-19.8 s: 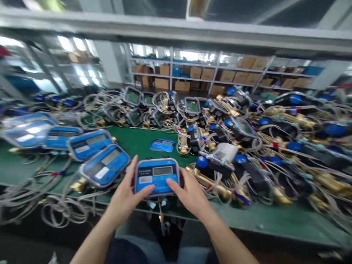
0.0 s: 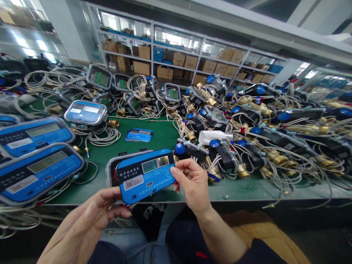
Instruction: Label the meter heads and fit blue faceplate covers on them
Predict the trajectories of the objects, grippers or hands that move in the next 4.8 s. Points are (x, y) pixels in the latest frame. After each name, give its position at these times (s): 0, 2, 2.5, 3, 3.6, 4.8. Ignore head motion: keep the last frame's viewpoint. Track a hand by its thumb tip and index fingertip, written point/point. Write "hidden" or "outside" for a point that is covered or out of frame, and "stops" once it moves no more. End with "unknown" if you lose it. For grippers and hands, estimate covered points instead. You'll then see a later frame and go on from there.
meter head with clear rim and green circuit board: (114, 170) (114, 170) (114, 170) (114, 170) (132, 172) (133, 170)
blue faceplate cover: (146, 176) (127, 172) (133, 172) stops
left hand: (101, 194)/(124, 188) (94, 189)/(89, 177) (110, 191)/(103, 195) (113, 186)/(110, 190) (115, 189)/(109, 192) unknown
right hand: (170, 167)/(174, 168) (149, 180)/(156, 182) (156, 170)/(161, 171) (158, 171)/(160, 177) stops

